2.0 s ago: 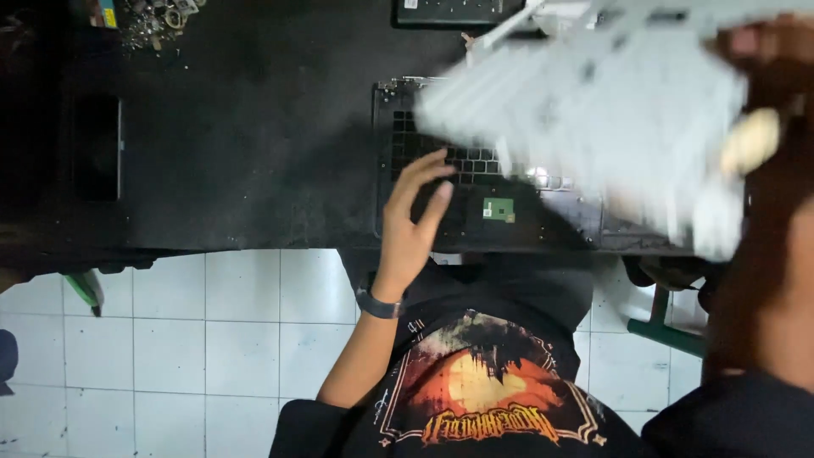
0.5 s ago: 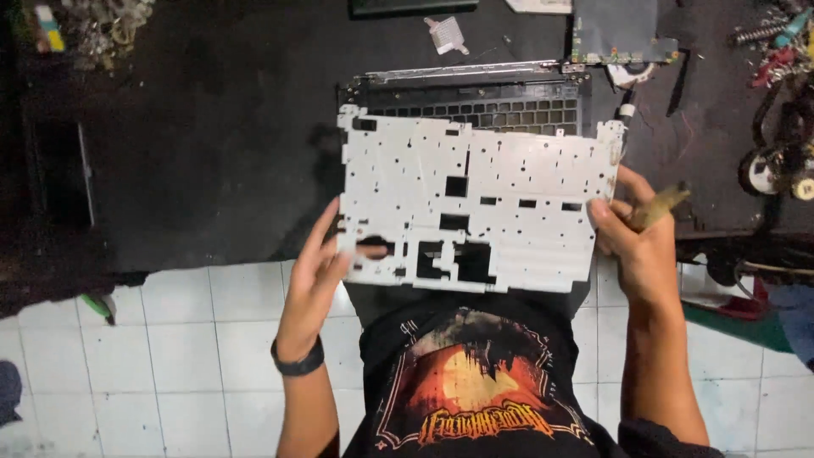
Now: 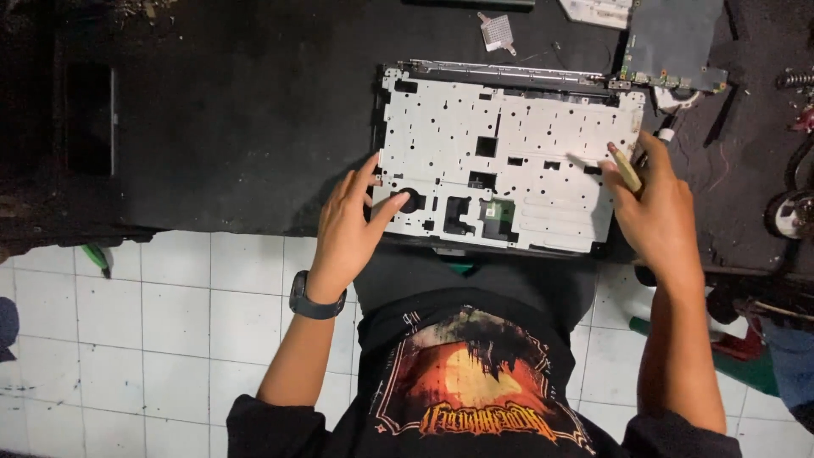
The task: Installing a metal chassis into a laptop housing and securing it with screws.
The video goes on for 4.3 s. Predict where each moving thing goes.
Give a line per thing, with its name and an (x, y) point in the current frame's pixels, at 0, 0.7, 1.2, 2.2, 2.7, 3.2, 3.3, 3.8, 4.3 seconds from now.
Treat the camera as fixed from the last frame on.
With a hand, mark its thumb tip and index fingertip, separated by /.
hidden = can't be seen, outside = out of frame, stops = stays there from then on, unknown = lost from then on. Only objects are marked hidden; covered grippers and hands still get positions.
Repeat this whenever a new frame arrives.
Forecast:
perforated silver metal chassis plate: (504, 163) (502, 162) (473, 167) (418, 209) (489, 250) (534, 176) (525, 173) (510, 169) (505, 160)
wooden-handled paintbrush: (628, 172) (617, 166) (625, 205) (623, 254) (622, 277) (696, 177) (683, 169) (650, 162) (645, 159)
left hand: (399, 198)/(377, 153) (407, 198)/(383, 153) (356, 241)/(338, 175) (338, 146)/(365, 95) (525, 206)/(537, 172) (437, 180)/(440, 125) (437, 182)/(438, 127) (441, 185)/(430, 129) (445, 186)/(438, 129)
right hand: (606, 166)/(633, 133) (604, 162)/(640, 119) (596, 184)/(645, 139) (404, 262)/(386, 229) (581, 275)/(575, 240) (641, 165)/(642, 164) (631, 159)/(638, 149) (607, 159)/(636, 149) (619, 156)/(638, 142)

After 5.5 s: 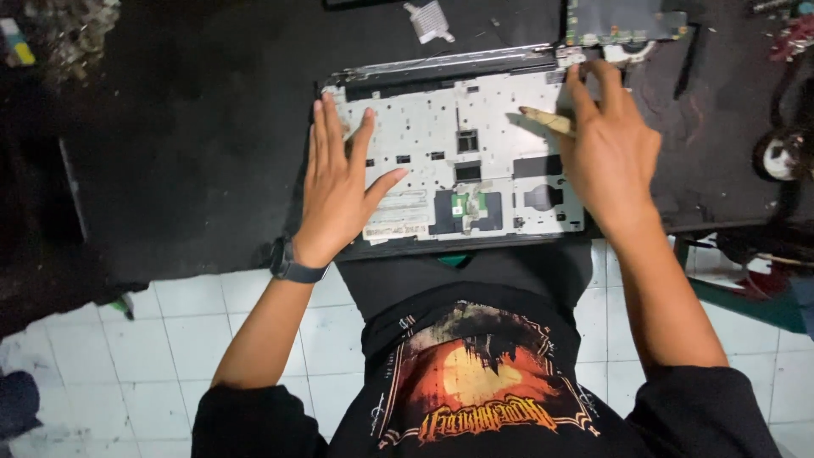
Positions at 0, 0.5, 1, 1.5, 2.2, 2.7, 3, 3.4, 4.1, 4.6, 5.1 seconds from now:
wooden-handled paintbrush: (552, 122) (525, 128) (532, 138) (579, 146) (568, 125) (550, 131) (516, 145) (508, 153) (526, 154) (654, 108) (685, 131)
black and white screwdriver: (621, 109) (621, 109) (621, 109) (621, 109) (621, 109) (621, 109) (621, 109) (621, 109) (621, 109) (621, 109) (617, 135)
left hand: (403, 171)/(370, 108) (399, 176)/(367, 110) (397, 175)/(365, 111) (410, 187)/(387, 125) unknown
right hand: (548, 124)/(575, 74) (554, 125)/(568, 84) (539, 123)/(565, 72) (552, 134)/(571, 88) (560, 141)/(569, 91) (586, 151)/(568, 94) (587, 149)/(559, 95) (586, 149)/(563, 93) (584, 143)/(572, 86) (657, 118)/(692, 89) (617, 133)/(629, 163)

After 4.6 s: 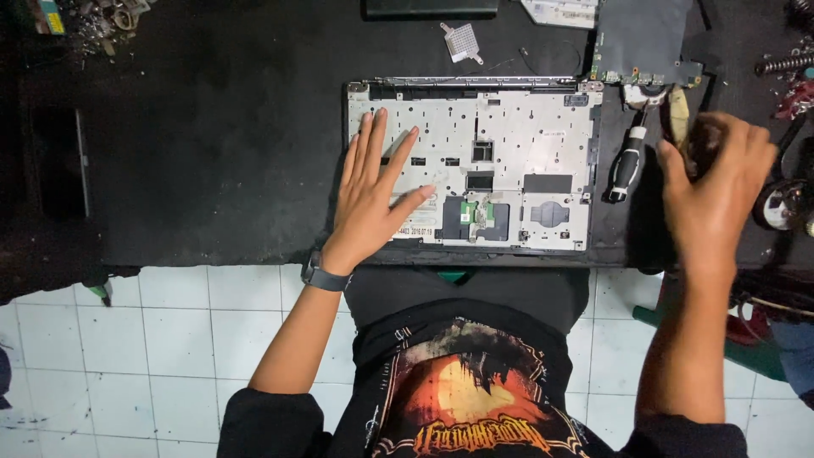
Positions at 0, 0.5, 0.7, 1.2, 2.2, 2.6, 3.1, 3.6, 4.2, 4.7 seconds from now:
wooden-handled paintbrush: (680, 125) (713, 150) stops
black and white screwdriver: (628, 159) (629, 161) (647, 173) (634, 226) (714, 273) (669, 287) (658, 281) (650, 254) (663, 60) (654, 62)
left hand: (431, 187)/(416, 130) (396, 41)/(399, 38) (413, 12)/(417, 5) (429, 3)/outside (492, 154)/(510, 143) (508, 229)/(521, 227) (518, 232)/(530, 230) (522, 218)/(539, 208) (507, 206)/(519, 161) (507, 202)/(517, 158)
right hand: (667, 149)/(703, 125) (628, 160)/(637, 190) (648, 176)/(642, 197) (648, 231)/(640, 199) (683, 297)/(705, 247) (643, 309)/(665, 245) (622, 292)/(750, 296) (601, 234)/(698, 295) (632, 73)/(707, 47) (622, 74)/(696, 44)

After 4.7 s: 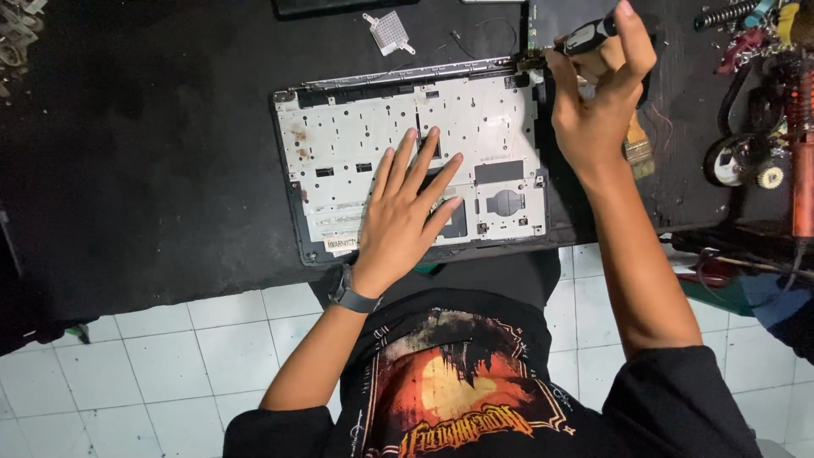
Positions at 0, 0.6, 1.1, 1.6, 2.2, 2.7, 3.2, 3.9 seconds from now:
black and white screwdriver: (585, 38) (589, 40) (583, 48) (583, 41) (589, 43) (610, 47) (619, 44) (619, 42)
left hand: (459, 200)/(462, 154) (459, 200)/(463, 154) (458, 201)/(461, 155) (459, 203)/(462, 154) (530, 110)/(533, 67) (530, 107)/(533, 74) (523, 100)/(528, 62) (523, 97)/(528, 78)
right hand: (558, 49)/(624, 15) (560, 50)/(630, 18) (552, 58)/(617, 31) (552, 57)/(617, 23) (559, 58)/(622, 28) (570, 59)/(650, 33) (582, 58)/(667, 27) (581, 52)/(675, 21)

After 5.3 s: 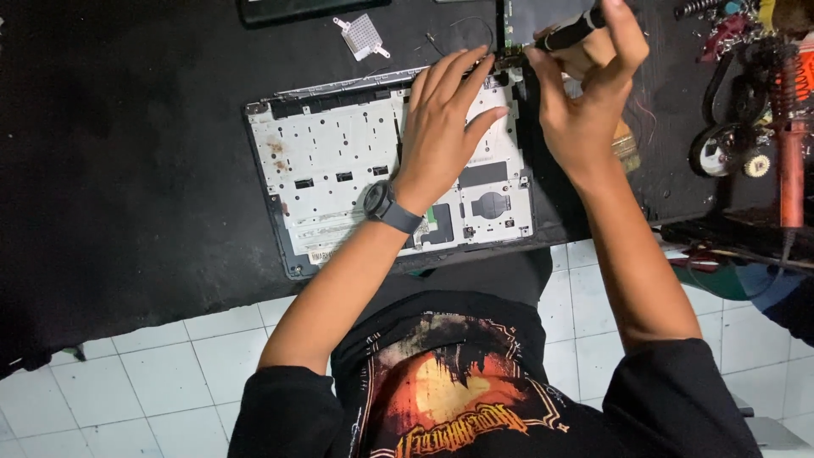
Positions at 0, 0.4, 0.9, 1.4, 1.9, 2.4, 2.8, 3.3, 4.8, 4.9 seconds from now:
black and white screwdriver: (567, 34) (553, 32) (546, 40) (545, 40) (545, 38) (547, 36) (545, 28) (550, 34) (554, 31) (552, 37)
right hand: (542, 45)/(612, 11) (528, 46)/(588, 6) (523, 55)/(577, 14) (521, 57)/(570, 13) (521, 52)/(568, 8) (515, 54)/(573, 2) (526, 48)/outside (517, 59)/(580, 6) (530, 59)/(585, 4) (528, 54)/(584, 4)

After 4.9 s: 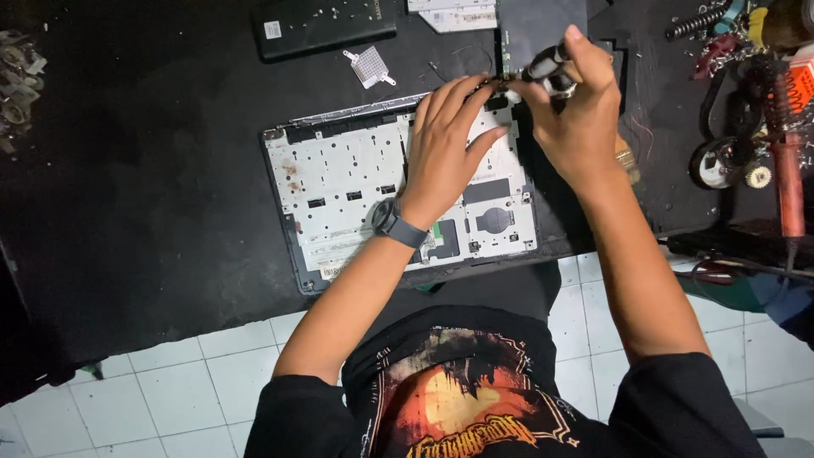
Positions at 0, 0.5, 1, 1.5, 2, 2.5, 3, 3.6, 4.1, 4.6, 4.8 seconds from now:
black and white screwdriver: (544, 64) (546, 68) (538, 61) (542, 62) (517, 58) (465, 34) (411, 9) (426, 67) (399, 84) (400, 89) (397, 94)
left hand: (506, 128)/(494, 88) (506, 128)/(495, 87) (504, 126)/(495, 88) (505, 128)/(495, 87) (503, 129)/(490, 87) (476, 134)/(476, 106) (479, 137)/(478, 114) (386, 151)/(354, 102) (361, 152)/(359, 141) (359, 151)/(360, 148) (360, 150)/(359, 149)
right hand: (524, 79)/(571, 35) (520, 84)/(571, 41) (525, 79)/(563, 34) (530, 77)/(569, 38) (498, 73)/(534, 23) unknown

